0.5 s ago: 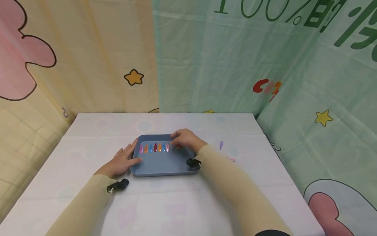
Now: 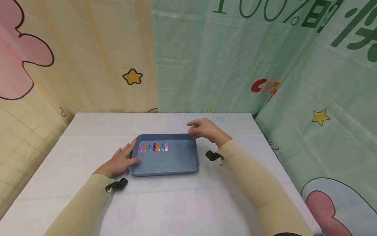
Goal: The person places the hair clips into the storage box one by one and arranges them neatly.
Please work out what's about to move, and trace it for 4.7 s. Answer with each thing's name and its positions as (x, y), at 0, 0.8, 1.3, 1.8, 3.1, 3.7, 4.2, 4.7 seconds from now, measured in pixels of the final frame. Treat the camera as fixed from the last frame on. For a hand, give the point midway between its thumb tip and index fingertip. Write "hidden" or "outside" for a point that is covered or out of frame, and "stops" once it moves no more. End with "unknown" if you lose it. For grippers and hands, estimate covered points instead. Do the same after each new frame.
right hand: (186, 129) (223, 143) (228, 153) (229, 158) stops

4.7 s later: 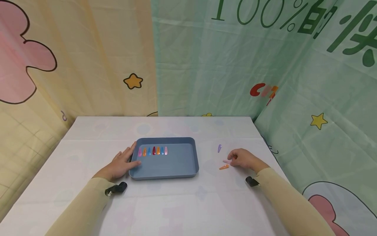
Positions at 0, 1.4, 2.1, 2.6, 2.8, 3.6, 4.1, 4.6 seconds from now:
light pink hair clip: (227, 161) (222, 150) (217, 146) (212, 140) (208, 139) (182, 141) (173, 144) (171, 147)
right hand: (229, 163) (219, 151) (214, 148) (210, 143) (206, 139) (181, 141) (170, 145) (169, 147)

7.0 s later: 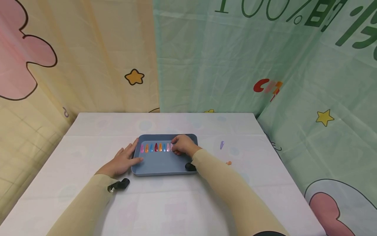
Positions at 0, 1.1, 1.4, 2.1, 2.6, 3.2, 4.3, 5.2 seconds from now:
right hand: (170, 148) (188, 129) (209, 129) (223, 144) (222, 146) (220, 146) (219, 145) (217, 146)

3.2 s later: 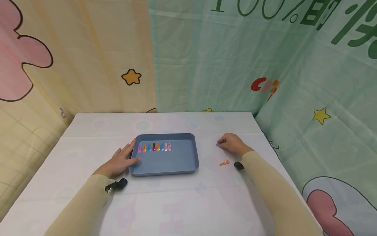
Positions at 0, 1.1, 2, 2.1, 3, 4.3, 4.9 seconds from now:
purple hair clip: (218, 144) (216, 143) (216, 143) (216, 143) (216, 137) (190, 134) (178, 139)
right hand: (218, 145) (216, 144) (215, 145) (215, 145) (214, 138) (187, 133) (176, 138)

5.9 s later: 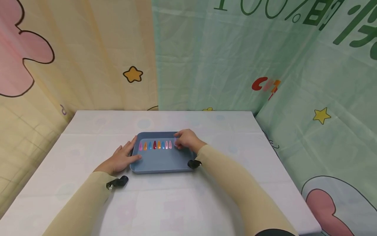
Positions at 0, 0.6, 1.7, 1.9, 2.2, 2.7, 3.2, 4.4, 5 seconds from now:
right hand: (173, 141) (172, 144) (172, 145) (172, 145) (172, 145) (174, 141) (191, 133) (225, 164) (223, 165)

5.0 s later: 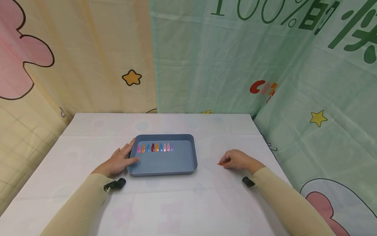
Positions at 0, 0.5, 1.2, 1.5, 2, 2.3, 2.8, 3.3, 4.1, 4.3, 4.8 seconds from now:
orange hair clip: (221, 165) (221, 163) (220, 160) (219, 159) (220, 157) (217, 154) (214, 144) (204, 139) (185, 137) (181, 138) (176, 142)
right hand: (221, 167) (220, 166) (218, 162) (217, 161) (219, 161) (216, 155) (213, 145) (202, 141) (182, 137) (179, 137) (174, 141)

